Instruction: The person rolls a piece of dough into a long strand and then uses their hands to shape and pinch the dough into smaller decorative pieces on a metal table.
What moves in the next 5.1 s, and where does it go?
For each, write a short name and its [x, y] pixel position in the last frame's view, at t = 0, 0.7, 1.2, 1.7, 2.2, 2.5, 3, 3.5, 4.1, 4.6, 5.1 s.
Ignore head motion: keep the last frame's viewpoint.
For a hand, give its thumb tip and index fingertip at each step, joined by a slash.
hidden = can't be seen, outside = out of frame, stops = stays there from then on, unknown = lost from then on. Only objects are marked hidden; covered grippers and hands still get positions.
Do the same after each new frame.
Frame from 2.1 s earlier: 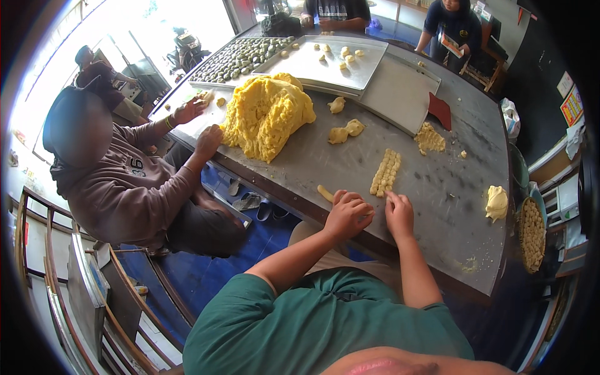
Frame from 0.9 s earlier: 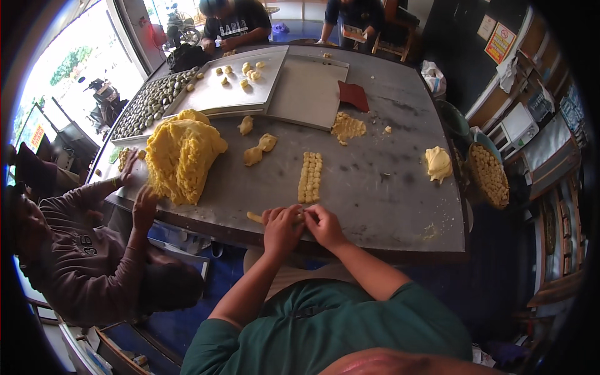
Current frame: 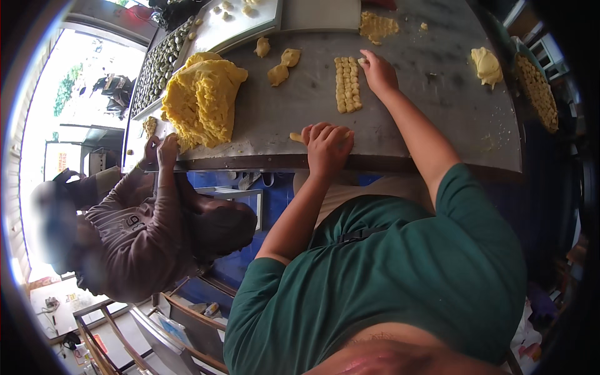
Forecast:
right hand: [358, 64]/[357, 59] [347, 133]/[349, 126] [346, 132]/[346, 125] [360, 68]/[358, 60] [343, 137]/[349, 133] [345, 131]/[341, 124] [355, 101]/[354, 94] [358, 78]/[361, 70] [345, 127]/[344, 124] [344, 115]/[344, 110] [361, 79]/[359, 73]

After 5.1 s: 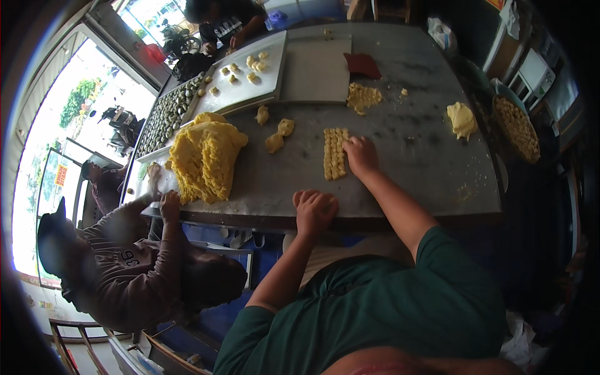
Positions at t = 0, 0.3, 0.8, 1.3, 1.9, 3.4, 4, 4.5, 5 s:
right hand: [350, 147]/[348, 142] [332, 183]/[336, 177] [332, 191]/[333, 187] [333, 196]/[332, 190] [348, 155]/[345, 145] [337, 183]/[336, 177] [348, 160]/[348, 150] [336, 187]/[338, 176] [333, 197]/[333, 191]

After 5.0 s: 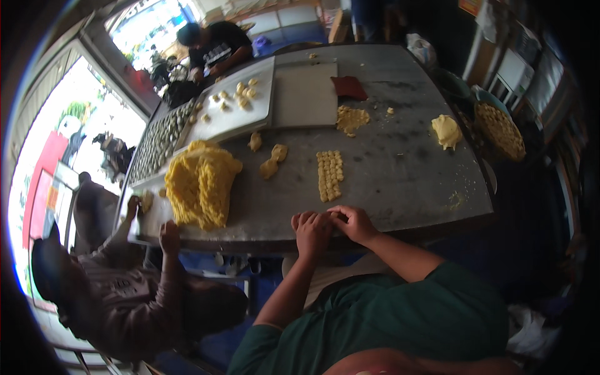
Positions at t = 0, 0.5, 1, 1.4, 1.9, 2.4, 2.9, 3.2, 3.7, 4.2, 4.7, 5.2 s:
right hand: [332, 217]/[332, 211] [344, 191]/[343, 186] [349, 188]/[348, 183] [337, 208]/[335, 208] [327, 219]/[326, 213] [338, 189]/[333, 183] [324, 220]/[328, 214] [327, 218]/[325, 212] [337, 206]/[335, 203] [346, 192]/[344, 189] [339, 210]/[337, 207] [339, 195]/[337, 191]

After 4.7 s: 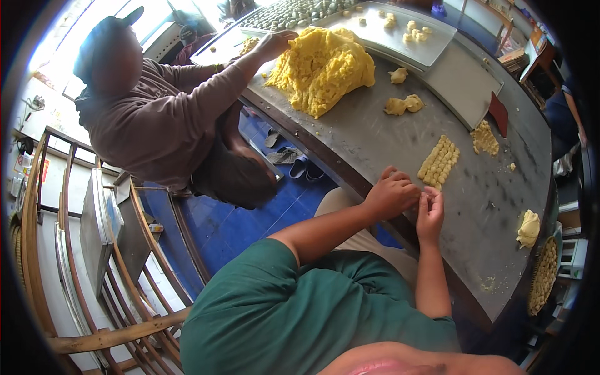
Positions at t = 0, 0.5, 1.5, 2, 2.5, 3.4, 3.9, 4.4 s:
small yellow dough lump: [412, 103] [412, 103] [412, 103] [412, 103] [412, 103] [414, 106] [459, 130] [449, 226]
pinched dough piece: hidden hidden hidden [429, 191] [464, 156] stops
right hand: [422, 193]/[423, 189] [433, 182]/[434, 177] [419, 192]/[421, 189] [424, 190]/[427, 183] [460, 161]/[463, 155] [409, 104]/[408, 98] [467, 137]/[467, 126] [449, 227]/[454, 212]

